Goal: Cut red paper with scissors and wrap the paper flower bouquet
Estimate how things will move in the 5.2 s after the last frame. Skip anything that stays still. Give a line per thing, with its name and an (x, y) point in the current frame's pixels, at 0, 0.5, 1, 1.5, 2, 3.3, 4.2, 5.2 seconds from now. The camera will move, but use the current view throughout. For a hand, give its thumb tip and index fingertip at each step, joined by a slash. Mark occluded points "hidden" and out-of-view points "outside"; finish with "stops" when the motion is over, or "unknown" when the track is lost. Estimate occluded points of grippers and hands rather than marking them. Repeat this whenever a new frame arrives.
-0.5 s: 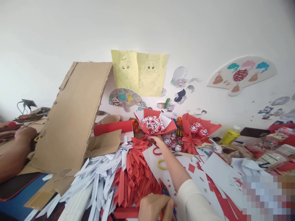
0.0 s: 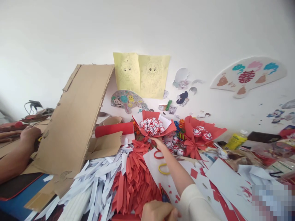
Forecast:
large red and white wrapped paper flower bouquet: hidden (154, 124) (155, 121) (162, 117) (170, 125) (192, 128) (196, 128) (198, 127)

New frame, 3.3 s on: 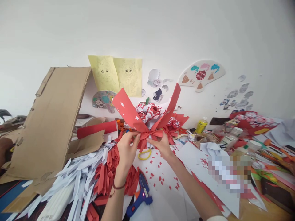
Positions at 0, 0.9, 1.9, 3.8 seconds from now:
left hand: (139, 135)/(139, 136) (149, 137)/(152, 133) (151, 136)/(154, 136) (155, 136)/(148, 127)
right hand: (148, 140)/(152, 128) (149, 138)/(154, 128) (150, 139)/(155, 127) (160, 139)/(158, 125)

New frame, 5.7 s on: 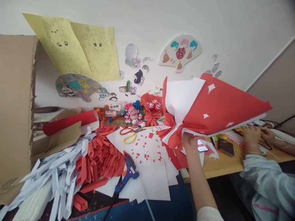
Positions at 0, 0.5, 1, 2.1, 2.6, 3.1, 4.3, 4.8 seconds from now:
large red and white wrapped paper flower bouquet: (203, 109) (192, 116) (184, 121) (194, 104) (169, 117) (173, 119) (180, 120) (181, 116)

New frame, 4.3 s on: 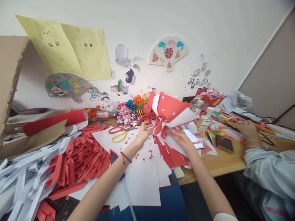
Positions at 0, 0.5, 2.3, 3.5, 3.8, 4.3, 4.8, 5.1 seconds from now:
large red and white wrapped paper flower bouquet: (170, 112) (172, 109) (154, 108) stops
blue hot glue gun: (115, 161) (115, 161) (115, 161) (115, 159) (115, 163) (109, 178) (106, 175) (103, 174)
left hand: (154, 128)/(151, 121) (165, 127)/(161, 124) unknown
right hand: (174, 132)/(177, 126) (169, 126)/(171, 122) (139, 145)/(135, 144) (128, 136)/(125, 137) (133, 137)/(128, 136) (131, 137)/(127, 137) (117, 144)/(118, 147) (117, 145)/(119, 148)

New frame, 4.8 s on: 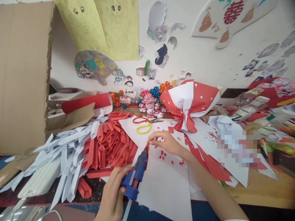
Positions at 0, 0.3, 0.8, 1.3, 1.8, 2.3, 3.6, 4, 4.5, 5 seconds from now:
blue hot glue gun: (137, 174) (134, 174) (124, 169) (126, 171) (129, 174) (131, 176) (132, 187) (131, 188) (131, 186) (131, 181)
small red paper strip: (147, 150) (146, 148) (140, 149) (137, 160) (138, 161) (136, 149) (148, 168) (145, 175) (145, 173) (146, 167)
left hand: (125, 186)/(131, 169) (122, 185)/(129, 168) (116, 181)/(117, 164) (117, 183)/(117, 166) (119, 186)/(120, 169) (119, 188)/(122, 170) (120, 201)/(124, 179) (119, 204)/(123, 181) (118, 201)/(122, 179) (120, 195)/(123, 175)
right hand: (148, 142)/(148, 143) (148, 143)/(149, 145) (145, 150)/(148, 154) (139, 167)/(142, 172) (139, 171)/(140, 175) (153, 155)/(150, 162) (151, 171)/(152, 172) (144, 188)/(151, 190) (147, 182)/(147, 186) (154, 173)/(150, 168)

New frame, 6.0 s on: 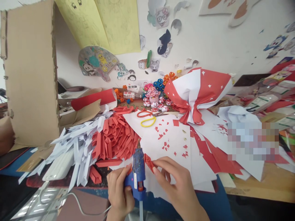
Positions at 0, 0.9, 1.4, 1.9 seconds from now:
blue hot glue gun: (138, 172) (134, 174) (123, 160) (115, 157)
small red paper strip: (149, 162) (148, 161) (157, 153) (145, 164)
left hand: (127, 184)/(129, 167) (124, 186)/(127, 169) (122, 172)/(123, 162) (133, 163)/(130, 161)
right hand: (156, 168)/(151, 167) (150, 170)/(147, 168) (166, 164)/(160, 155) (170, 169)/(158, 157)

